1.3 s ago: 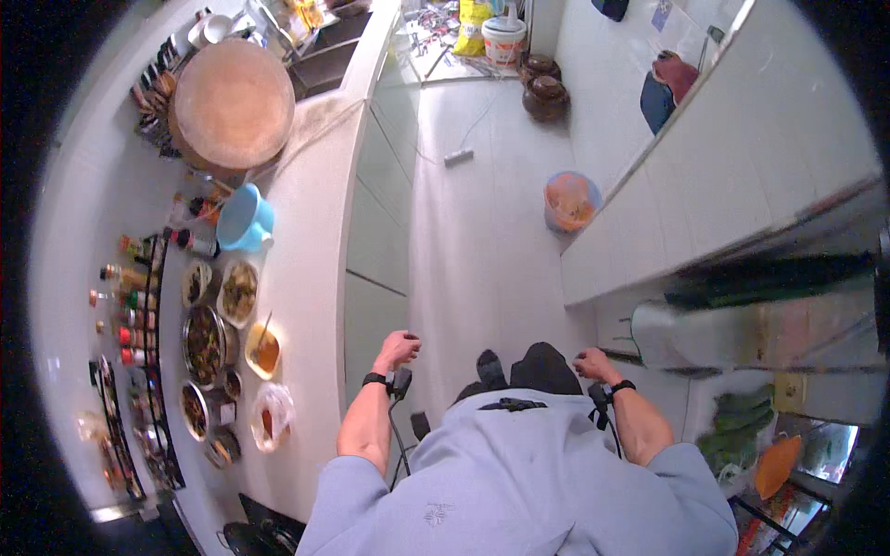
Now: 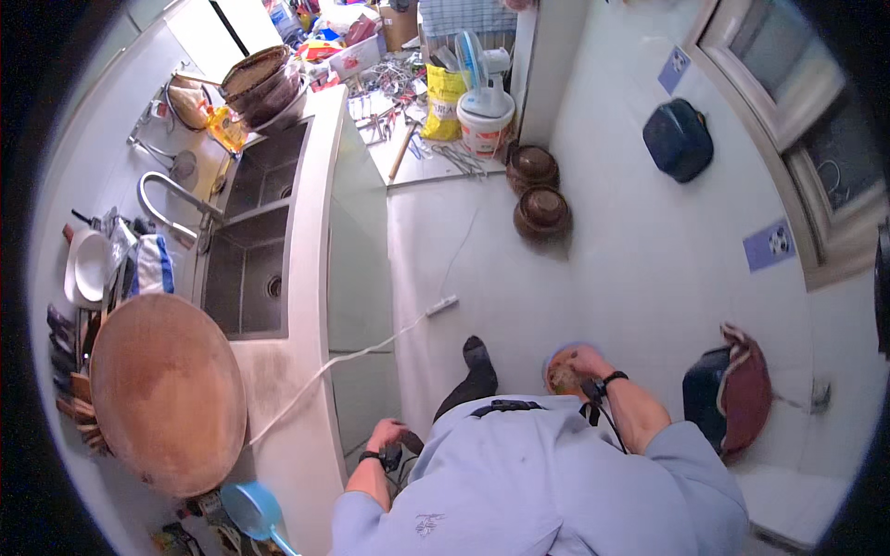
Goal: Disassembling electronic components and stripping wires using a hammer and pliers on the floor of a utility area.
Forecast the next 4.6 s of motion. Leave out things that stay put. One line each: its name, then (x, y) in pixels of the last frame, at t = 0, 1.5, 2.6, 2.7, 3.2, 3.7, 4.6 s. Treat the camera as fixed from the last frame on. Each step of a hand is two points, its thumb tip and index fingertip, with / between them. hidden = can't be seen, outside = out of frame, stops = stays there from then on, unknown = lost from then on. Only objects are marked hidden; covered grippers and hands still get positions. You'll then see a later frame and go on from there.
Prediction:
left hand: (408, 426)/(407, 426) (384, 172)/(385, 178) (361, 118)/(361, 116) (362, 119)/(361, 117) (365, 113)/(365, 113) (364, 87)/(365, 91) (359, 76)/(359, 80)
right hand: (564, 361)/(566, 361) (482, 147)/(487, 151) (444, 121)/(449, 124) (444, 122)/(450, 124) (451, 123)/(458, 125) (399, 44)/(401, 45) outside

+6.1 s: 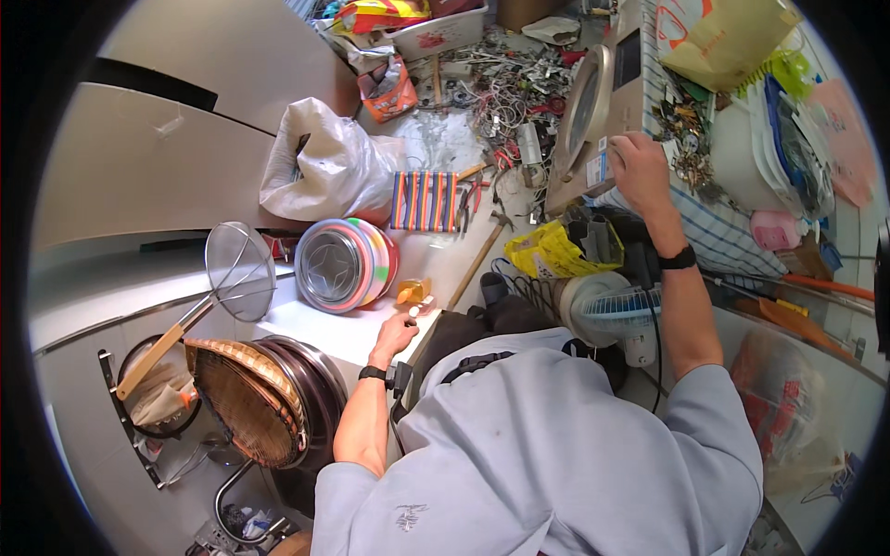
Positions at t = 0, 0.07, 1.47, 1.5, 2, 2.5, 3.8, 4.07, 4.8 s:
left hand: (416, 330)/(414, 326) (412, 331)/(410, 328) (373, 253)/(375, 256) (373, 251)/(375, 254) (360, 239)/(361, 242) (355, 194)/(357, 199) (368, 53)/(369, 56) (364, 83)/(369, 85) (350, 106)/(353, 112)
right hand: (612, 150)/(614, 139) (609, 147)/(612, 139) (605, 148)/(608, 141) (606, 150)/(609, 143) (603, 152)/(608, 143) (607, 160)/(612, 154) (603, 207)/(609, 208) (517, 136)/(528, 143) (422, 87)/(425, 92)

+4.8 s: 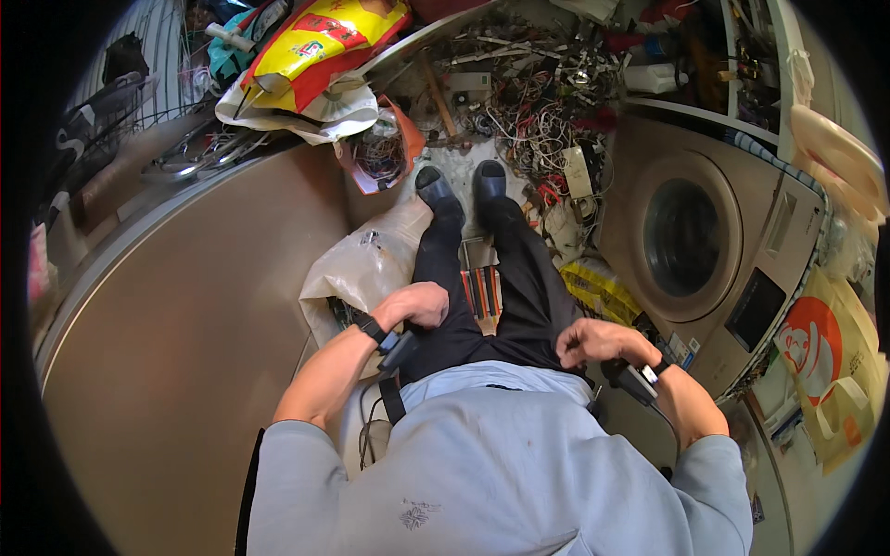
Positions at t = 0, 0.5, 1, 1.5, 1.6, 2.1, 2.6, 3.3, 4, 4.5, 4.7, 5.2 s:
small metal component: hidden hidden hidden hidden hidden hidden (457, 160) (482, 175) stops
left hand: (429, 319)/(433, 321) (456, 222)/(454, 221) (450, 128)/(448, 117) (450, 151)/(450, 136) (448, 155)/(449, 140) (441, 168)/(444, 153) (448, 165)/(448, 155) (481, 176)/(478, 180) stops
right hand: (565, 361)/(565, 358) (519, 209)/(522, 203) (467, 182)/(467, 188) (466, 178)/(468, 178) (466, 179)/(469, 177) (459, 174)/(464, 173) (460, 157)/(462, 157) (488, 171)/(484, 173) stops

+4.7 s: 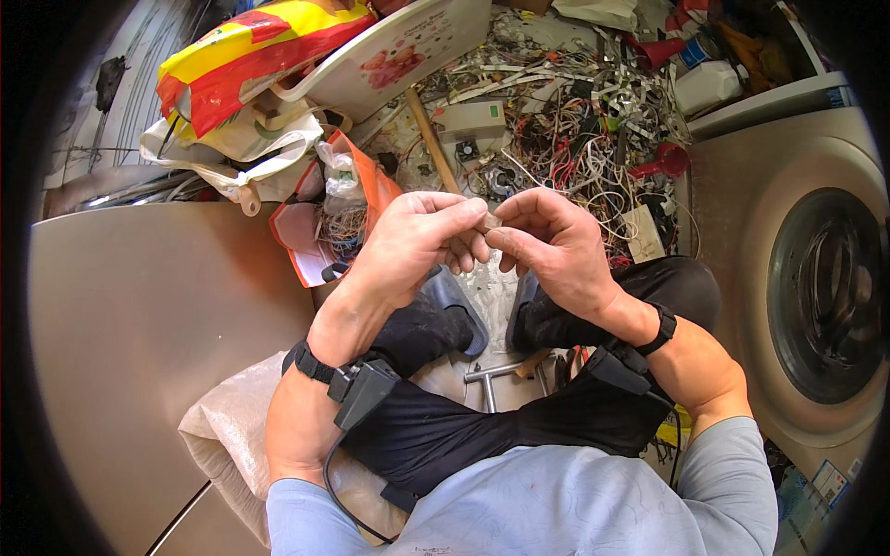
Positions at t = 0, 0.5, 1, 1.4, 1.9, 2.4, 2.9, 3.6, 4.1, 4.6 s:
left hand: (483, 206)/(492, 226) (491, 211)/(493, 225) (490, 203)/(488, 205) (398, 157)/(400, 157) (358, 171)/(358, 171) (363, 177)/(364, 170) (362, 178)/(362, 171) (370, 182)/(370, 175) stops
right hand: (495, 234)/(497, 220) (498, 220)/(497, 210) (494, 218)/(492, 207) (495, 254)/(496, 247) (484, 289)/(471, 280) (472, 273)/(458, 260) (476, 283)/(461, 259) (487, 301)/(479, 276) (483, 305)/(475, 285) (480, 294)/(465, 274)

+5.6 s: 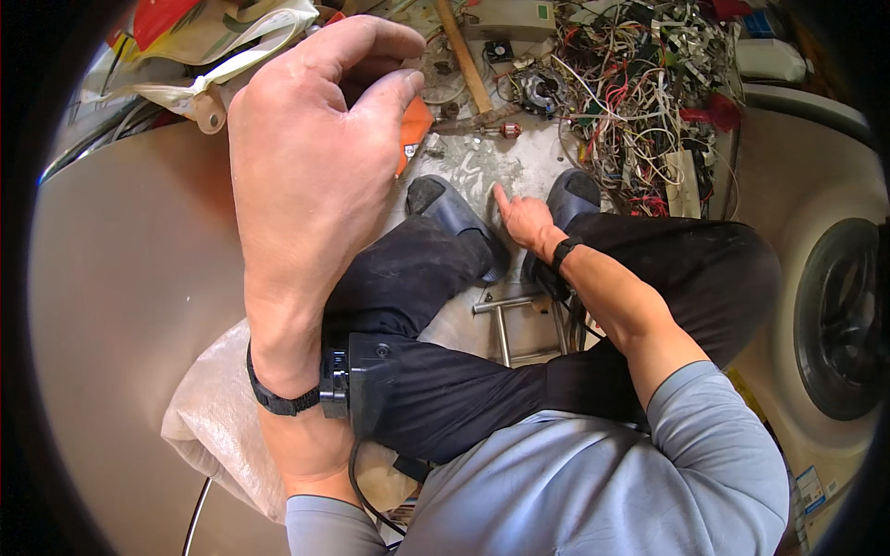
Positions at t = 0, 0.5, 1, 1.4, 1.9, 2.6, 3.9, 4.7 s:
left hand: (404, 79)/(403, 51) (388, 81)/(390, 54) (369, 66)/(372, 49) (360, 41)/(357, 31) (324, 62)/(327, 39) (210, 484)/(204, 471) (222, 492)/(199, 475) (475, 66)/(465, 48)
right hand: (506, 217)/(495, 191) (505, 233)/(506, 218) (494, 213)/(490, 198) (524, 180)/(521, 181) (605, 154)/(600, 143) (582, 143)/(565, 102) (624, 138)/(609, 102) (509, 202)/(514, 199)

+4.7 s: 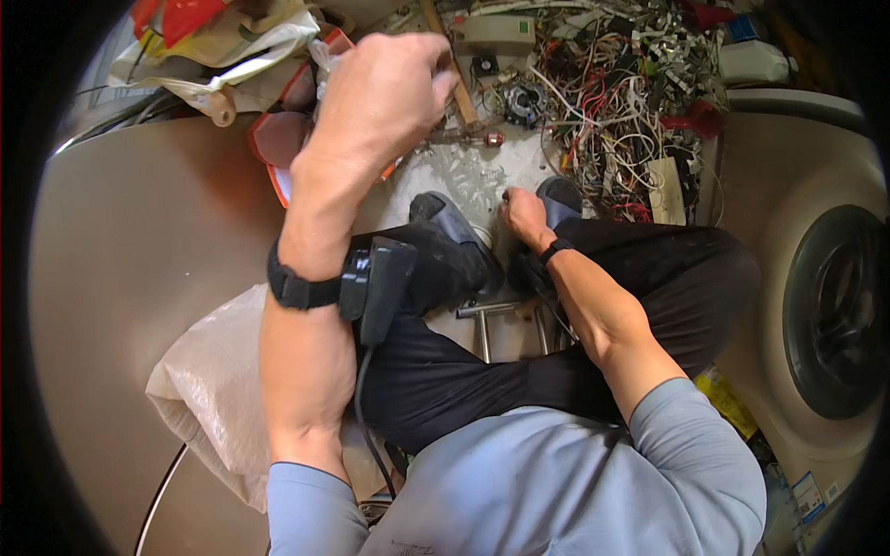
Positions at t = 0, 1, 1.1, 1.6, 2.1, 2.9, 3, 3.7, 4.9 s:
small dark metal component: hidden (467, 122) (500, 97) (536, 107) (552, 112) (536, 116) (537, 116) hidden hidden
left hand: (444, 72)/(439, 58) (433, 85)/(433, 82) (463, 113)/(466, 106) (528, 110)/(528, 132) (547, 94)/(551, 116) (533, 97)/(538, 120) (534, 94)/(539, 120) (591, 82)/(576, 84) (551, 50)/(535, 36)
right hand: (501, 210)/(506, 208) (482, 116)/(477, 124) (508, 90)/(503, 100) (554, 92)/(535, 99) (564, 123)/(560, 100) (551, 124)/(545, 117) (552, 124)/(545, 117) (713, 157)/(722, 147) unknown

